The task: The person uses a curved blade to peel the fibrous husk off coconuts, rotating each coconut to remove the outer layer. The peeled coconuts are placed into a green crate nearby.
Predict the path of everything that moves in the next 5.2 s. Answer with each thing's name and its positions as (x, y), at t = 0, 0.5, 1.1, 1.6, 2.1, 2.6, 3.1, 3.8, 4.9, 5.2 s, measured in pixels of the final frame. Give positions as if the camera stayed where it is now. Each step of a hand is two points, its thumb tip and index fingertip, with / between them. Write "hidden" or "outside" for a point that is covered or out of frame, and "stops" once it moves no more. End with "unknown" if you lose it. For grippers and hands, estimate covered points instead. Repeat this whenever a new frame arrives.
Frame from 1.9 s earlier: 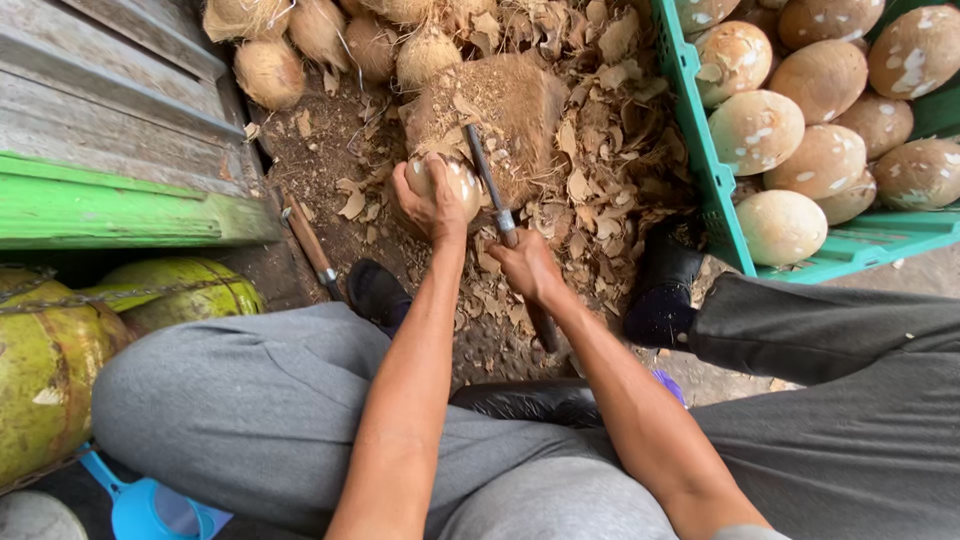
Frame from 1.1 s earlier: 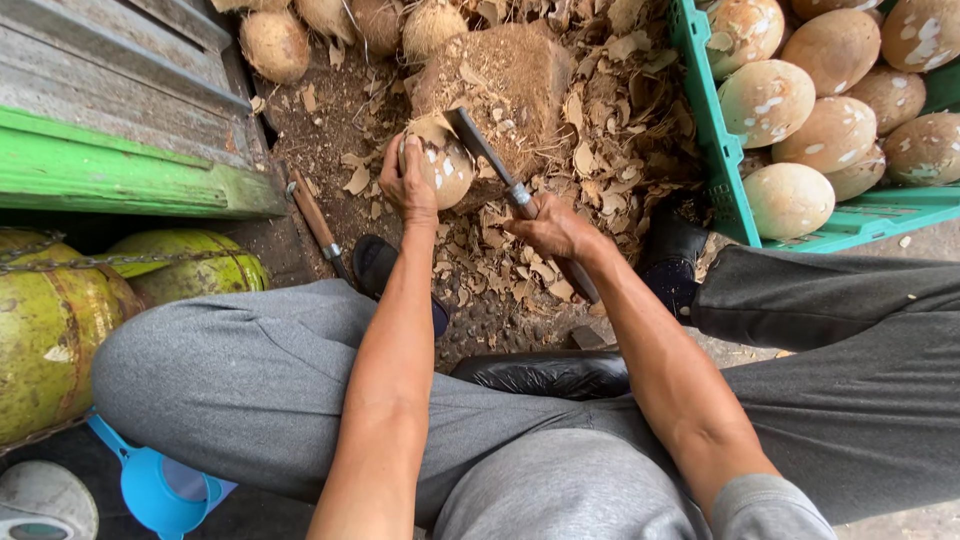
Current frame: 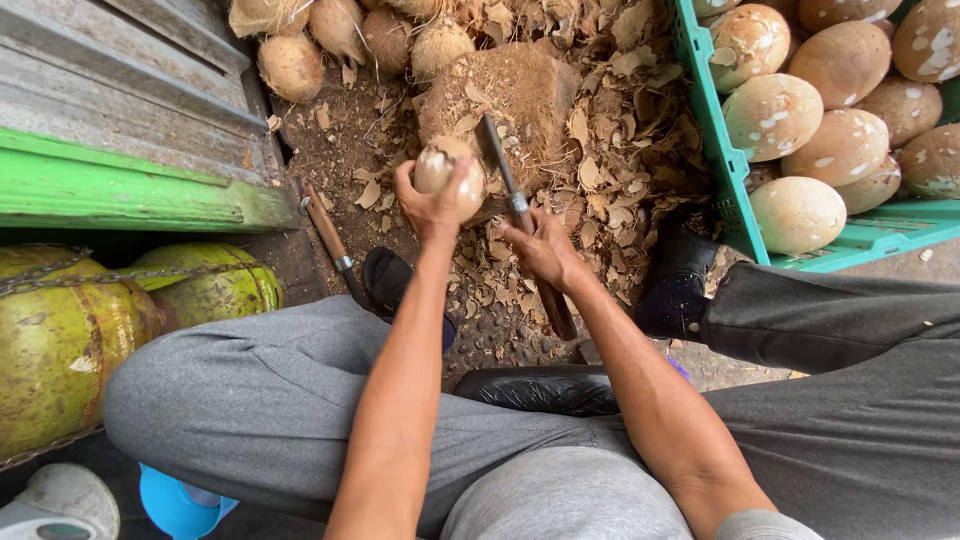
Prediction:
pale partly shelled coconut: (450, 180) (448, 189) (451, 188) (446, 186) (449, 190) (449, 181) (434, 200) (438, 188) (449, 191) (448, 188)
curved blade with dark wooden handle: (519, 206) (520, 205) (529, 200) (506, 212) (522, 194) (511, 207) (509, 217) (503, 216) (519, 219) (530, 219)
left hand: (466, 166)/(421, 166) (417, 152)/(431, 163) (429, 156)/(440, 169) (425, 149)/(434, 166) (433, 153)/(436, 165) (431, 155)/(435, 167) (424, 177)/(415, 192) (419, 159)/(411, 160) (434, 156)/(431, 172) (442, 157)/(440, 168)
right hand: (503, 228)/(515, 238) (506, 222)/(516, 232) (501, 213)/(515, 237) (490, 224)/(510, 248) (503, 215)/(526, 239) (497, 234)/(504, 245) (492, 235)/(513, 255) (487, 233)/(510, 254) (506, 238)/(529, 252) (515, 236)/(519, 244)

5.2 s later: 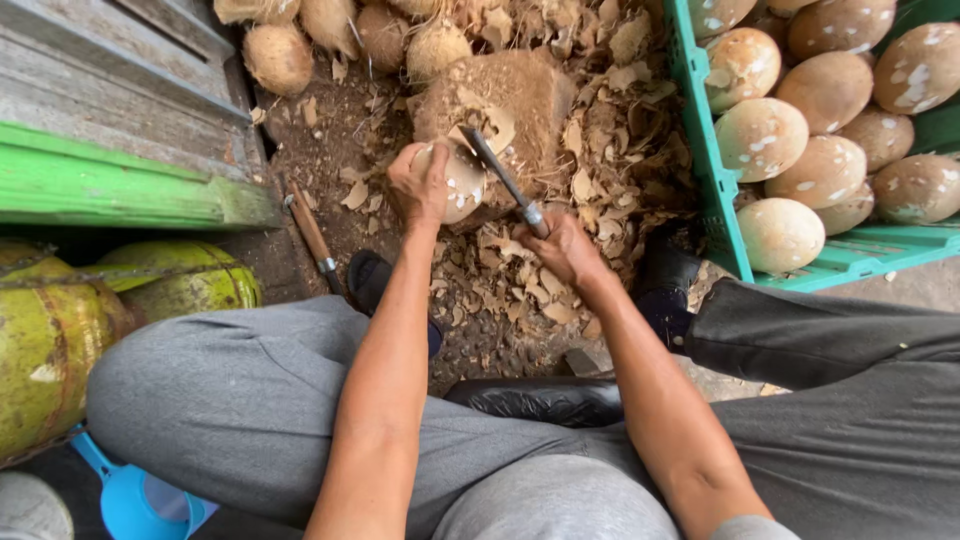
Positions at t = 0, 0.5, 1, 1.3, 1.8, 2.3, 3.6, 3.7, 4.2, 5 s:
curved blade with dark wooden handle: (533, 216) (520, 222) (509, 208) (505, 205) (504, 219) (525, 198) (514, 224) (519, 213) (551, 200) (525, 210)
left hand: (444, 149)/(440, 161) (440, 145)/(434, 157) (422, 140)/(416, 174) (417, 140)/(418, 164) (420, 138)/(422, 159) (418, 152)/(416, 168) (430, 154)/(418, 167) (428, 157)/(416, 165) (414, 134)/(423, 152) (408, 143)/(428, 164)
right hand: (516, 233)/(520, 241) (504, 239)/(512, 252) (491, 226)/(500, 239) (485, 233)/(504, 243) (492, 241)/(498, 248) (505, 213)/(522, 239) (501, 244)/(521, 259) (512, 240)/(528, 254) (533, 216)/(550, 239) (520, 224)/(522, 241)

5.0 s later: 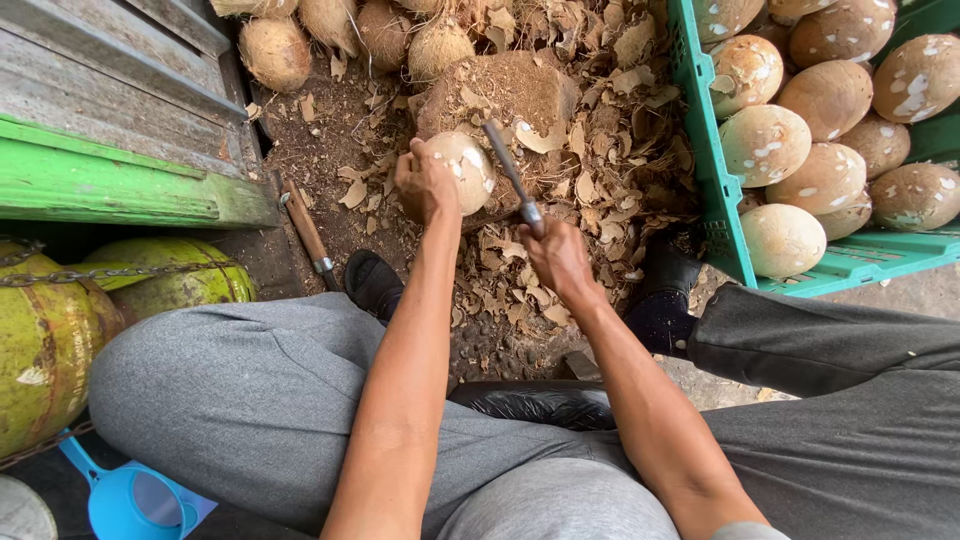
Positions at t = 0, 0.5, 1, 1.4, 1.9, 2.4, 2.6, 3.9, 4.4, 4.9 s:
curved blade with dark wooden handle: (531, 213) (549, 223) (555, 216) (531, 210) (530, 203) (528, 214) (542, 201) (534, 212) stops
left hand: (414, 143)/(433, 164) (447, 142)/(434, 148) (470, 160)/(448, 144) (433, 140)/(444, 162) (436, 134)/(448, 158) (438, 129)/(449, 158) (439, 137)/(451, 161) (452, 136)/(460, 158) stops

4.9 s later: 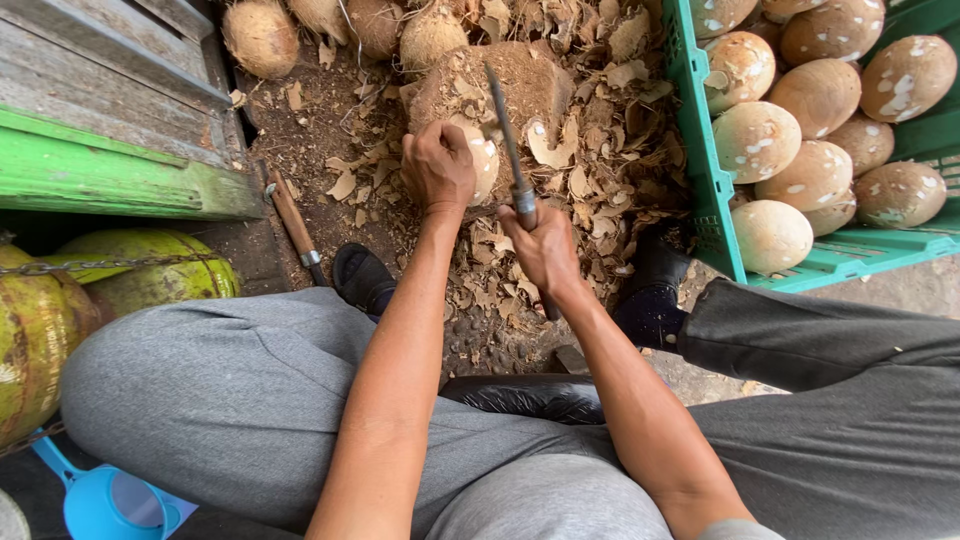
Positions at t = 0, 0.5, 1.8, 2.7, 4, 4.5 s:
curved blade with dark wooden handle: (525, 202) (552, 184) (521, 216) (535, 192) (532, 195) (530, 206)
left hand: (447, 128)/(452, 150) (443, 122)/(450, 154) (459, 139)/(446, 146) (456, 137)/(444, 132) (445, 128)/(440, 140) (483, 175)/(444, 139)
right hand: (507, 208)/(522, 235) (531, 202)/(542, 226) (501, 229)/(518, 250) (508, 204)/(522, 235) (506, 203)/(525, 232) (508, 215)/(510, 217)

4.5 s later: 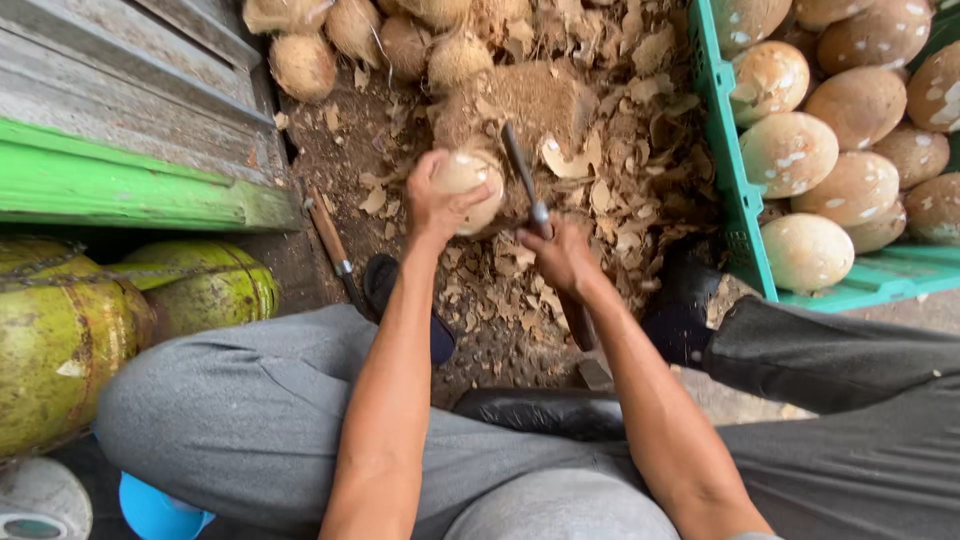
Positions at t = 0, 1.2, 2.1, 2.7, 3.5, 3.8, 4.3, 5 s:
pale partly shelled coconut: (465, 191) (460, 177) (454, 169) (455, 177) (459, 167) (461, 172) (461, 174) (461, 164)
curved blade with dark wooden handle: (538, 214) (542, 215) (528, 205) (530, 217) (527, 204) (534, 198) (532, 198) (553, 189)
left hand: (490, 186)/(453, 152) (450, 139)/(454, 143) (426, 135)/(440, 150) (421, 130)/(439, 143) (426, 137)/(440, 149) (430, 139)/(443, 154) (440, 140)/(445, 147) (475, 153)/(431, 142)
right hand: (516, 224)/(519, 225) (523, 232)/(546, 248) (517, 209)/(529, 235) (510, 217)/(522, 228) (507, 209)/(518, 231) (508, 203)/(527, 233) (511, 206)/(531, 231) (535, 217)/(546, 231)

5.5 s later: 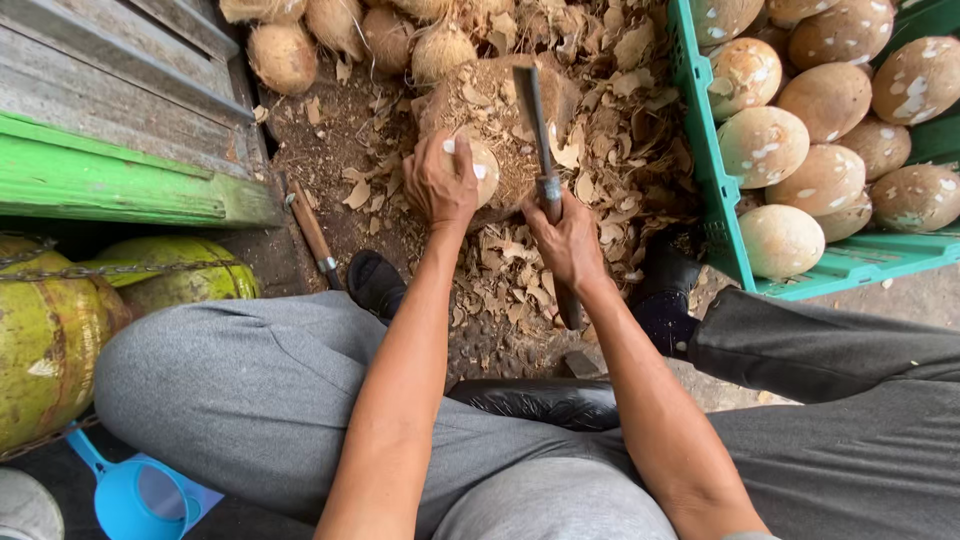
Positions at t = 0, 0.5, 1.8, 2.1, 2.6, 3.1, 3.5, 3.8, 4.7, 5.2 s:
pale partly shelled coconut: (462, 171) (460, 177) (449, 178) (447, 176) (451, 181) (446, 185) (449, 197) (454, 184) (454, 181) (446, 190)
curved blade with dark wooden handle: (549, 189) (531, 197) (506, 219) (504, 216) (532, 216) (538, 214) (530, 229) (545, 205) (512, 216) (541, 212)
left hand: (461, 144)/(449, 142) (461, 144)/(451, 139) (440, 147)/(424, 164) (444, 149)/(426, 163) (449, 157)/(430, 149) (444, 162)/(429, 147) (443, 161)/(409, 173) (474, 169)/(436, 152) (444, 140)/(435, 144) (435, 160)/(431, 149)
right hand: (529, 209)/(542, 230) (512, 213)/(527, 236) (494, 226)/(502, 244) (497, 217)/(502, 237) (521, 235)/(529, 244) (522, 239)/(548, 247) (512, 253)/(535, 260) (523, 229)/(533, 247) (502, 220)/(511, 240) (520, 232)/(535, 248)

